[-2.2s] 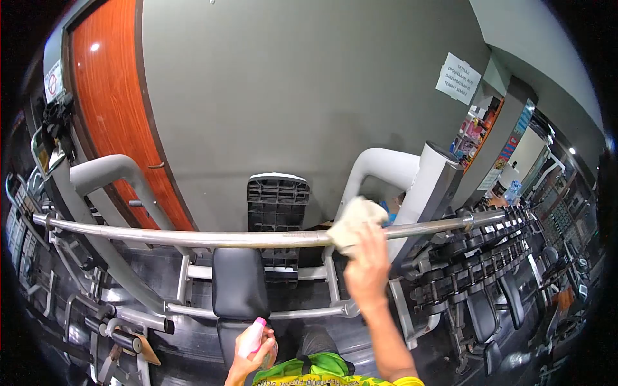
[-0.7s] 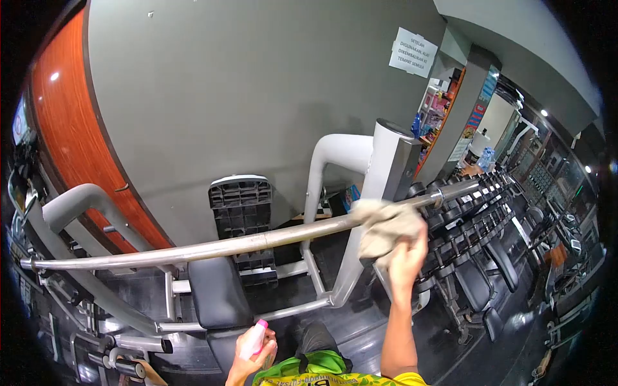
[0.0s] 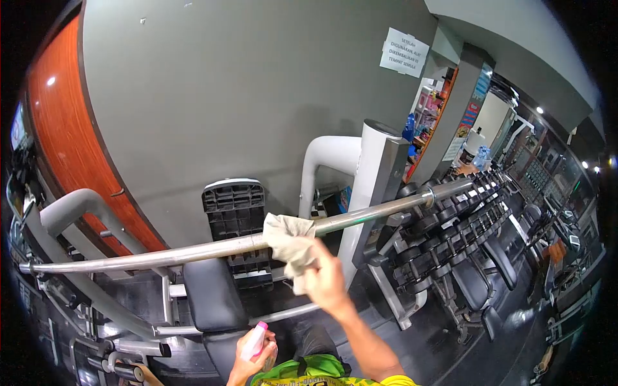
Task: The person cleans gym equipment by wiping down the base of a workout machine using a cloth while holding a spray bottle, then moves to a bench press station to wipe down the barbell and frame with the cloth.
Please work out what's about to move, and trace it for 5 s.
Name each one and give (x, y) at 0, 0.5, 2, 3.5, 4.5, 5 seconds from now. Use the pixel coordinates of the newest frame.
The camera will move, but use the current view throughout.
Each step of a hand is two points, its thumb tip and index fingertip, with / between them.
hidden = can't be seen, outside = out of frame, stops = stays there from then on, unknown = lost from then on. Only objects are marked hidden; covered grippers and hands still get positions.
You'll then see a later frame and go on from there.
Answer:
beige cleaning cloth: (291, 247) (351, 204) (305, 262) (362, 212) (312, 212) (185, 312)
spray bottle with pink nozzle: (256, 344) (247, 347) (236, 345) (245, 352) (239, 354) (243, 359)
left hand: (274, 346)/(270, 337) (266, 348)/(263, 340) (252, 344)/(249, 336) (262, 351)/(259, 343) (254, 354)/(252, 348) (262, 358)/(258, 350)
right hand: (305, 272)/(294, 240) (368, 206)/(366, 200) (317, 267)/(315, 256) (357, 220)/(359, 203) (316, 225)/(311, 211) (203, 304)/(185, 287)

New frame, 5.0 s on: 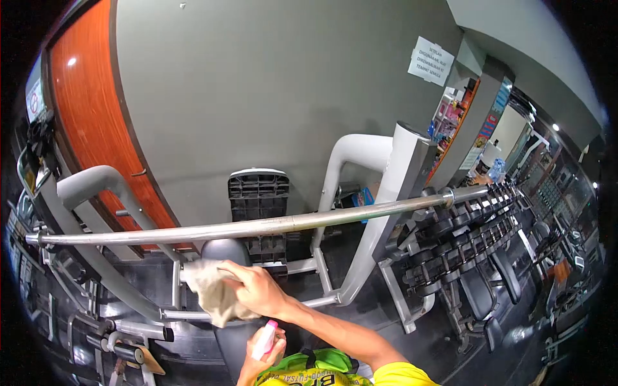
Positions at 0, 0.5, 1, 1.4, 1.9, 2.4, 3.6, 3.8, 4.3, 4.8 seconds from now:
beige cleaning cloth: (214, 289) (385, 223) (272, 258) (378, 242) (322, 243) (414, 203) (353, 257) (381, 251) (375, 265) (400, 247)
spray bottle with pink nozzle: (265, 343) (269, 346) (265, 350) (266, 357) (272, 342) (276, 340) (277, 326) (293, 316) (352, 292) (377, 238)
left hand: (284, 342)/(280, 334) (287, 347)/(284, 339) (282, 348)/(278, 341) (287, 356)/(283, 350) (291, 342)/(290, 334) (297, 340)/(294, 333) (297, 331)/(295, 320) (318, 322)/(312, 299) (367, 302)/(377, 282) (393, 255)/(402, 237)
right hand: (234, 282)/(218, 263) (399, 220)/(399, 210) (282, 268)/(285, 249) (392, 244)/(395, 234) (328, 250)/(336, 236) (418, 212)/(427, 196) (380, 250)/(370, 241) (407, 247)/(398, 236) (384, 265)/(382, 254) (400, 241)/(390, 225)

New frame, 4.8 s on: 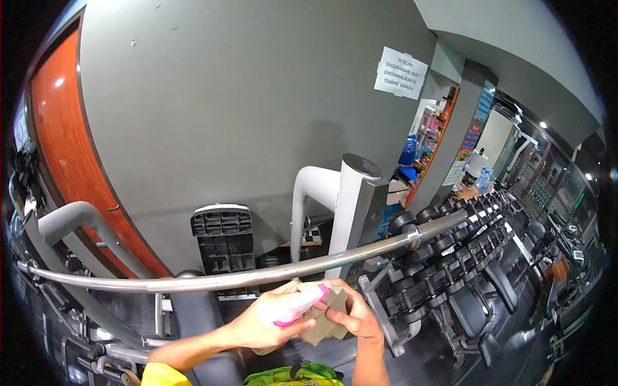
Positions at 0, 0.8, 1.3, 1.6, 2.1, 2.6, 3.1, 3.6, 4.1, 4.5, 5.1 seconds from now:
beige cleaning cloth: (323, 317) (355, 266) (368, 279) (385, 297) (405, 259) (359, 213) (349, 148) (316, 256) (356, 189) (415, 174) (338, 158)
spray bottle with pink nozzle: (292, 309) (261, 198) (263, 215) (277, 231) (290, 223) (274, 227) (269, 224) (266, 228) (260, 225) (263, 226) (265, 222)
left hand: (311, 327)/(323, 308) (285, 212)/(299, 193) (278, 227)/(279, 222) (291, 240)/(291, 237) (302, 231)/(308, 220) (287, 234)/(290, 230) (282, 230)/(286, 225) (280, 233)/(284, 229) (275, 231)/(278, 227) (279, 234)/(282, 229) (280, 229)/(284, 224)
right hand: (326, 309)/(318, 289) (371, 270)/(374, 253) (386, 288)/(390, 278) (400, 311)/(408, 297) (412, 272)/(426, 265) (351, 240)/(348, 226) (347, 176)/(336, 158) (323, 250)/(319, 246) (347, 219)/(343, 204) (425, 169)/(431, 157) (339, 153)/(335, 151)

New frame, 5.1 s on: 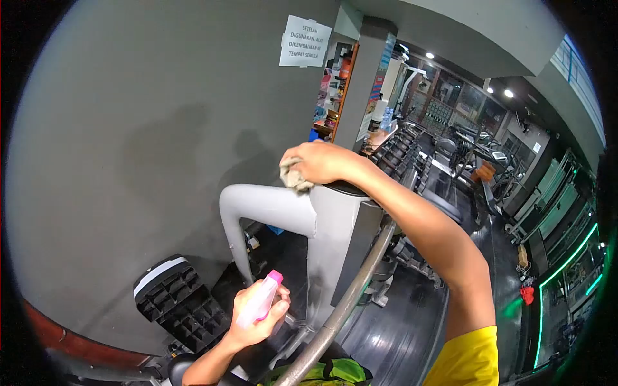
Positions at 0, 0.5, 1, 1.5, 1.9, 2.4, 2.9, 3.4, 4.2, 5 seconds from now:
beige cleaning cloth: (295, 174) (342, 185) (397, 142) (334, 179) (371, 211) (417, 203) (379, 193) (399, 254) (326, 238) (311, 189)
spray bottle with pink nozzle: (261, 304) (252, 303) (241, 292) (249, 292) (251, 289) (264, 296) (271, 306) (274, 305) (257, 302) (251, 294)
left hand: (287, 303)/(285, 294) (276, 302)/(275, 293) (265, 289)/(263, 280) (272, 290)/(271, 281) (273, 286)/(271, 278) (284, 293)/(284, 287) (291, 302)/(290, 296) (294, 303)/(294, 296) (278, 298)/(278, 292) (273, 290)/(271, 283)
right hand: (296, 168)/(285, 166) (381, 187)/(350, 175) (424, 122)/(406, 105) (366, 191)/(337, 178) (386, 249)/(372, 232) (434, 215)/(431, 187) (389, 208)/(391, 181) (404, 267)/(412, 238) (356, 267)/(351, 261) (323, 245)/(316, 235)

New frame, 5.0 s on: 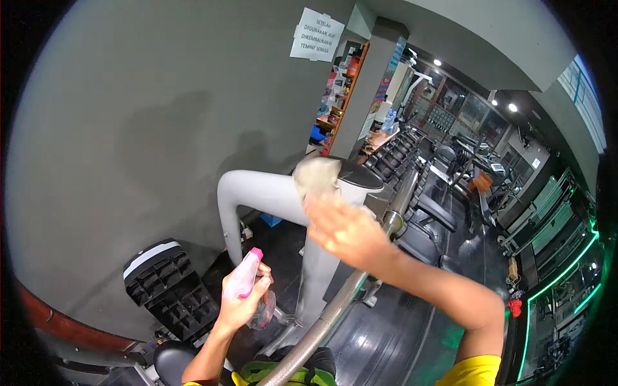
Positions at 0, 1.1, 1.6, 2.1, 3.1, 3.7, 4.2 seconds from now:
beige cleaning cloth: (317, 179) (300, 229) (294, 238) (279, 281) (292, 235) (314, 255) (360, 188)
spray bottle with pink nozzle: (247, 282) (271, 252) (415, 306) (394, 336) (384, 316) (386, 323) (398, 326)
left hand: (270, 279)/(269, 271) (301, 252)/(287, 222) (266, 268)/(249, 209) (260, 260)/(273, 258) (284, 241)/(284, 219) (319, 284)/(337, 269) (360, 234)/(363, 209)
right hand: (324, 235)/(318, 225) (290, 304)/(300, 250) (380, 320)/(409, 276) (368, 337)/(379, 315) (364, 308)/(371, 302) (366, 314)/(372, 305) (380, 314)/(386, 308)

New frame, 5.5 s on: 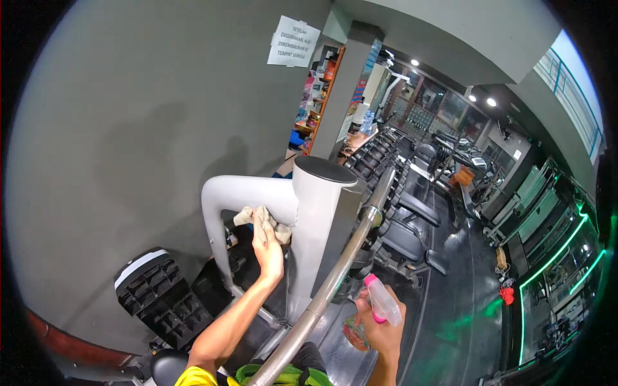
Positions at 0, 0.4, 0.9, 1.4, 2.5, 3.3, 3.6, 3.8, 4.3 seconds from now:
beige cleaning cloth: (263, 223) (285, 226) (290, 241) (285, 181) (310, 243) (289, 282) (297, 284) stops
spray bottle with pink nozzle: (377, 310) (383, 314) (389, 330) (388, 333) (376, 326) (366, 269) (339, 244) (320, 232) (284, 213)
left hand: (265, 221)/(256, 209) (267, 228)/(264, 208) (303, 267)/(307, 247) (312, 215)/(312, 187) (318, 272)/(336, 255) (266, 269)/(279, 261) (286, 275)/(295, 267) (289, 278)/(300, 269) (282, 275)/(298, 270)
right hand: (359, 301)/(365, 295) (365, 305)/(369, 297) (371, 319)/(376, 313) (369, 325)/(375, 315) (358, 317)/(363, 310) (341, 266)/(347, 260) (320, 242)/(324, 235) (301, 235)/(305, 226) (268, 216)/(274, 204)

